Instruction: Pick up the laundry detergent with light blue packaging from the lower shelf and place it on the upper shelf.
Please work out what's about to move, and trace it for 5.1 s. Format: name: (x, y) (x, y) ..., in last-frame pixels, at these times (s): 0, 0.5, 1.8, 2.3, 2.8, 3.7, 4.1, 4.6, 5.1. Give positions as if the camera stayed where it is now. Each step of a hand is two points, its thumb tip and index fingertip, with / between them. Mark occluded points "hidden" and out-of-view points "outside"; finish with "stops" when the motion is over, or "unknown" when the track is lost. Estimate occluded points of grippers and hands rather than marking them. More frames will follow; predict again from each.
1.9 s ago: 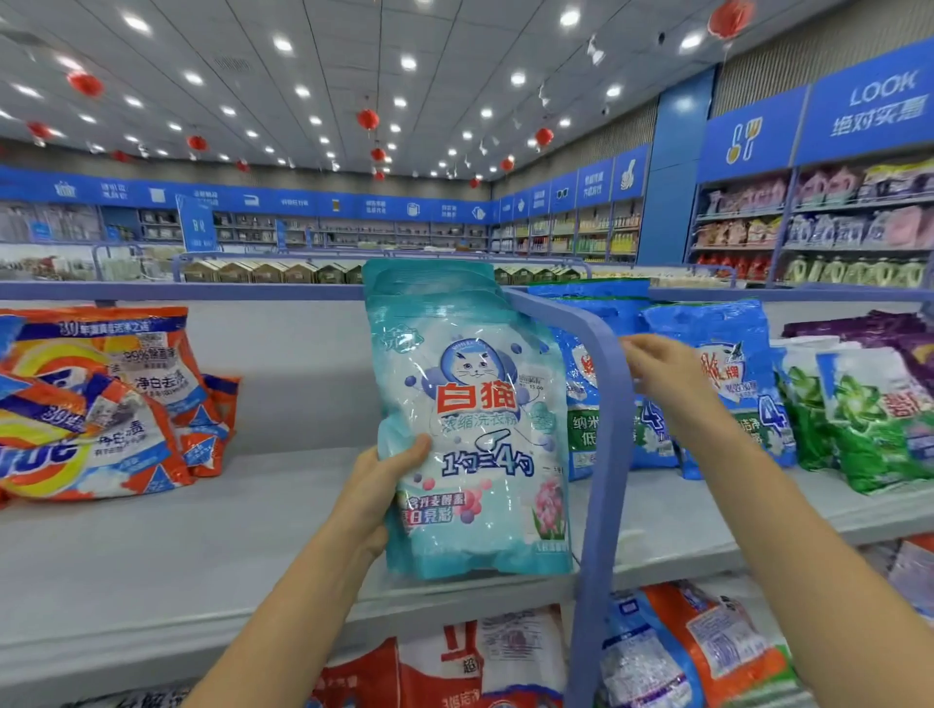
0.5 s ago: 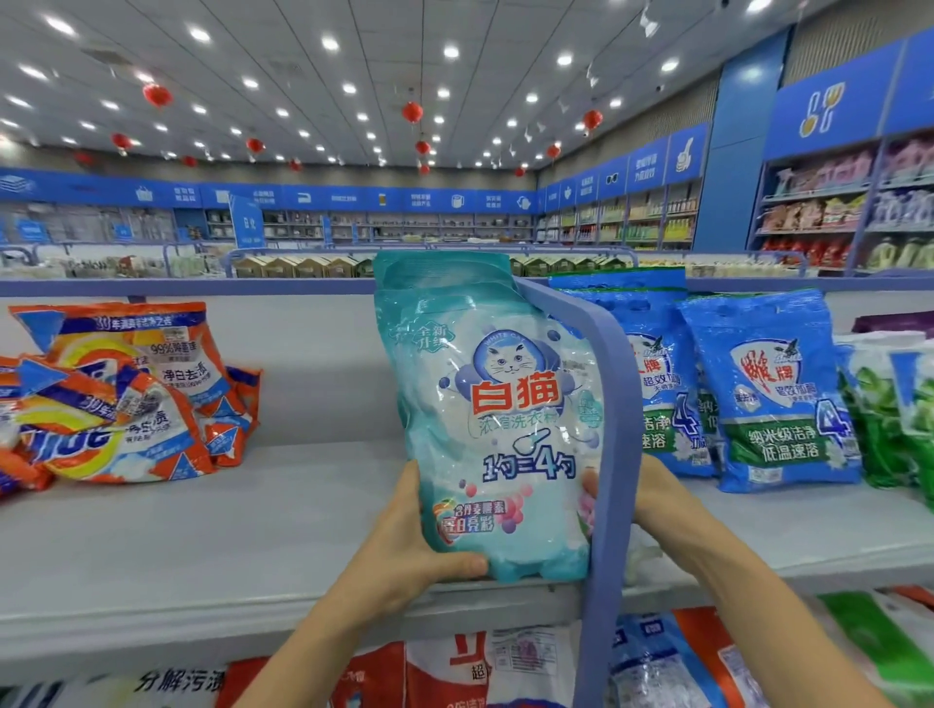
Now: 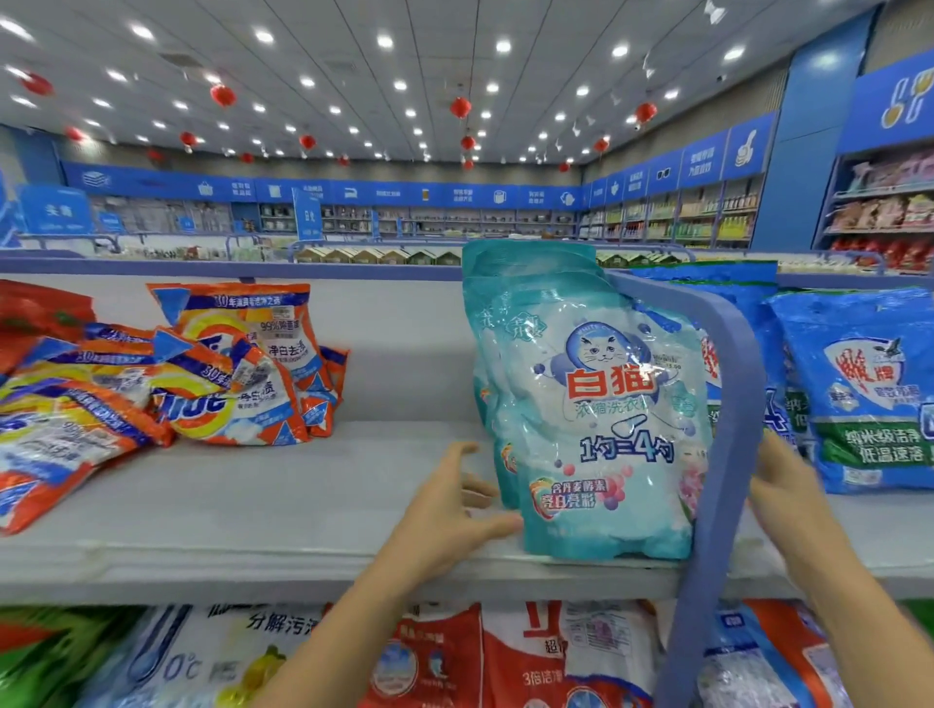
purple lavender detergent bag: hidden outside outside outside outside (9, 436) (409, 626) outside outside
left hand: (525, 520)/(489, 440) (40, 541)/(34, 530) outside outside outside outside/(5, 404) (305, 430)/(276, 523) outside outside
right hand: (712, 454)/(712, 429) (616, 319)/(598, 322) outside outside outside (213, 404)/(197, 416) (728, 669)/(680, 655) outside outside

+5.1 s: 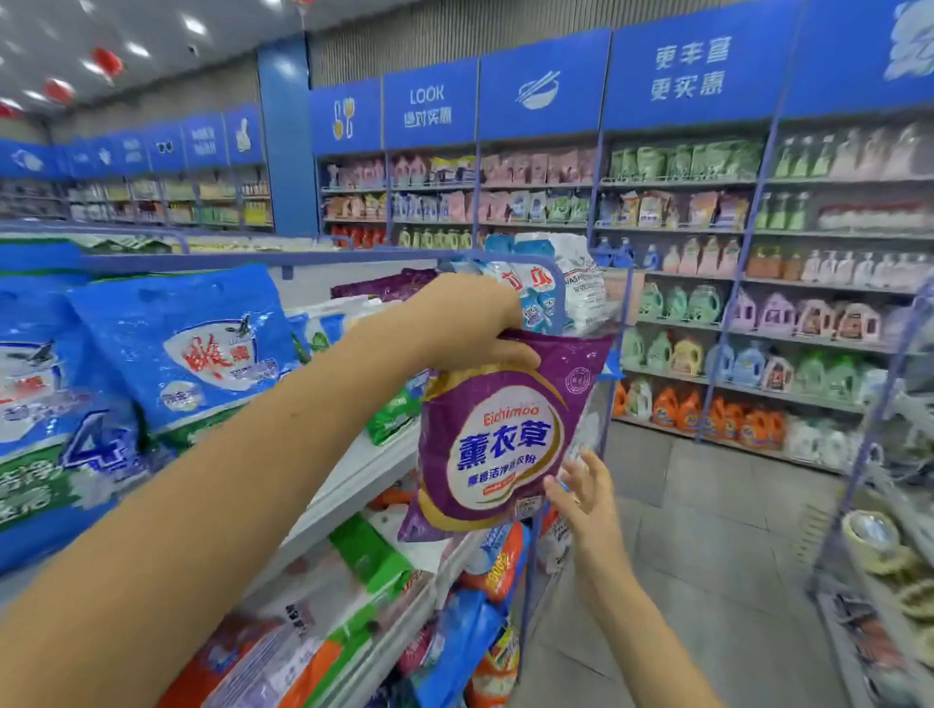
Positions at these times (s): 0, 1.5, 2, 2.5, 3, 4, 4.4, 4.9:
purple lavender detergent bag: (504, 435) (451, 335) (495, 320) (504, 334) hidden hidden hidden hidden
left hand: (541, 349)/(485, 333) (424, 336)/(403, 338) (460, 318)/(434, 309) (488, 594)/(464, 584) unknown
right hand: (536, 478)/(564, 449) (449, 312)/(440, 333) (482, 297)/(483, 288) (478, 383)/(492, 384) outside unknown

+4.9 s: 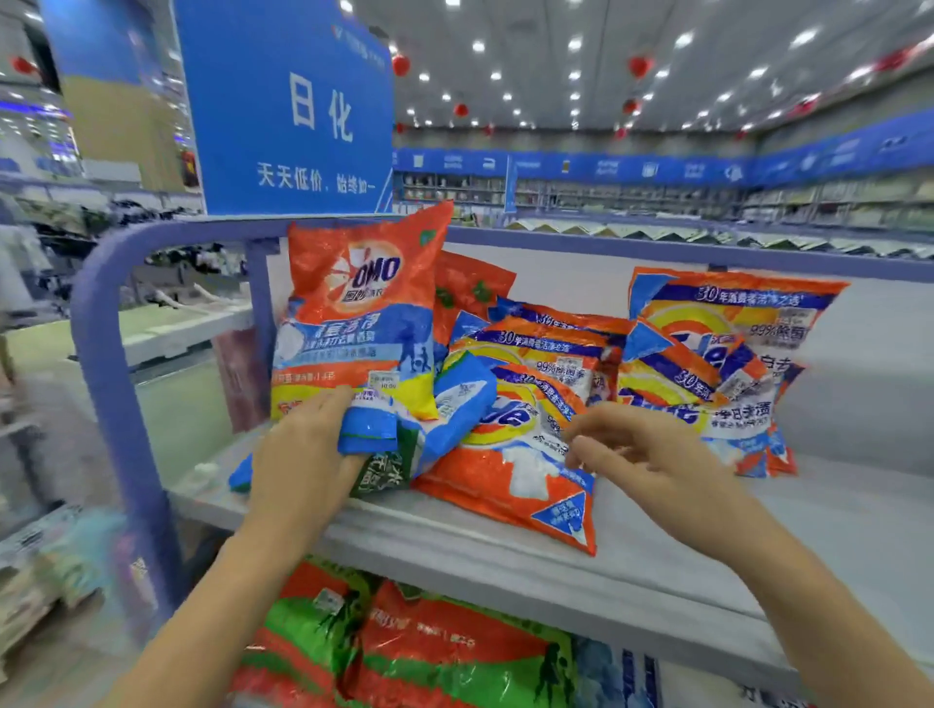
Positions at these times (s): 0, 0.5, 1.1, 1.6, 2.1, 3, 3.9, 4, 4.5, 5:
blue Diao detergent bag: (394, 431) (395, 374) (527, 336) (844, 387) (901, 438) outside outside outside outside hidden
left hand: (361, 450)/(349, 406) (347, 305)/(353, 332) (389, 272)/(413, 301) (612, 439)/(626, 427) (830, 422)/(804, 396) (789, 551)/(788, 529) (863, 378)/(863, 378) (914, 361)/(921, 357) outside unknown
right hand: (566, 439)/(557, 448) (521, 378)/(538, 348) (649, 284)/(628, 289) (805, 254)/(859, 219) (906, 301)/outside outside outside outside unknown

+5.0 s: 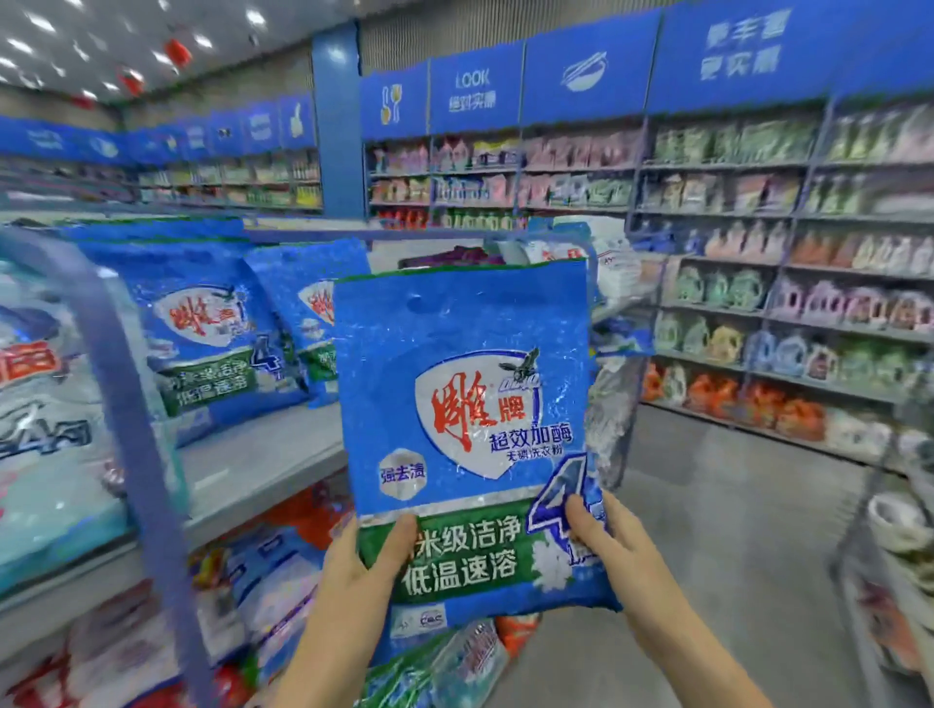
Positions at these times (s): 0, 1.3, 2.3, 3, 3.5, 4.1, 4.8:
blue Diao detergent bag: (470, 450) (238, 346) (259, 344) stops
left hand: (411, 513)/(411, 507) (200, 375)/(193, 375) (191, 469)/(180, 455) unknown
right hand: (562, 505)/(543, 480) (290, 345)/(282, 351) (341, 323)/(335, 333) unknown

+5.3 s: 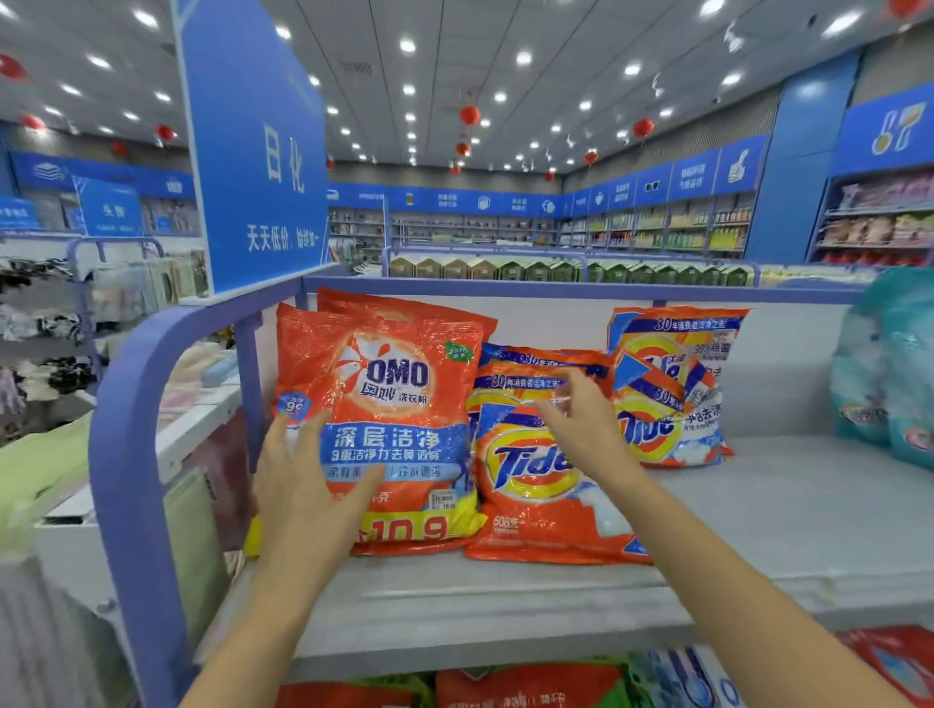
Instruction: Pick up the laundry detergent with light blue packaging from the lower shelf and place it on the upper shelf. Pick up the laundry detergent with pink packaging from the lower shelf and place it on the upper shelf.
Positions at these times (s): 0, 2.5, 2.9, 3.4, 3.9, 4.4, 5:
left hand: (374, 463)/(326, 407) outside outside outside outside outside outside

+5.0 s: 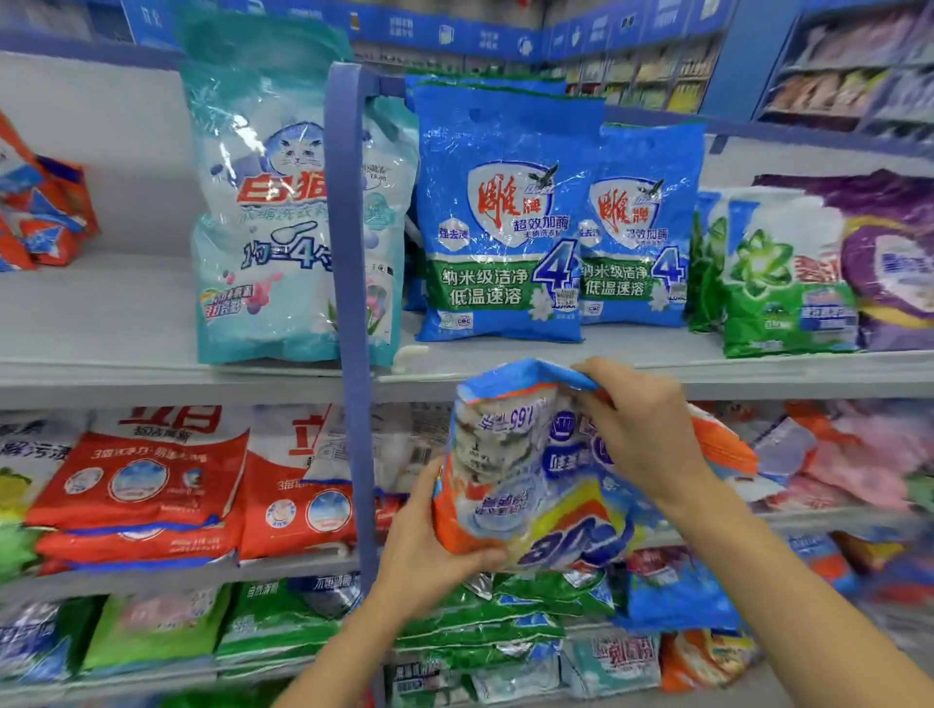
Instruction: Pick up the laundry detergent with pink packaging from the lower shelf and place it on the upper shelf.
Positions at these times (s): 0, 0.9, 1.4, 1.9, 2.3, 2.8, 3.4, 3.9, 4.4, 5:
large orange and light blue Tide bag: (569, 467) (596, 532) (564, 458) (435, 371) (361, 361) (59, 367) outside outside outside outside
left hand: (516, 557)/(466, 456) (617, 487)/(601, 373) (367, 527)/(255, 446) (241, 436)/(342, 399) (197, 383)/(211, 301) outside outside outside outside outside
right hand: (572, 391)/(572, 377) (579, 489)/(597, 411) (599, 424)/(665, 443) (507, 326)/(564, 378) (504, 357)/(533, 337) (205, 215)/(210, 251) outside outside outside outside

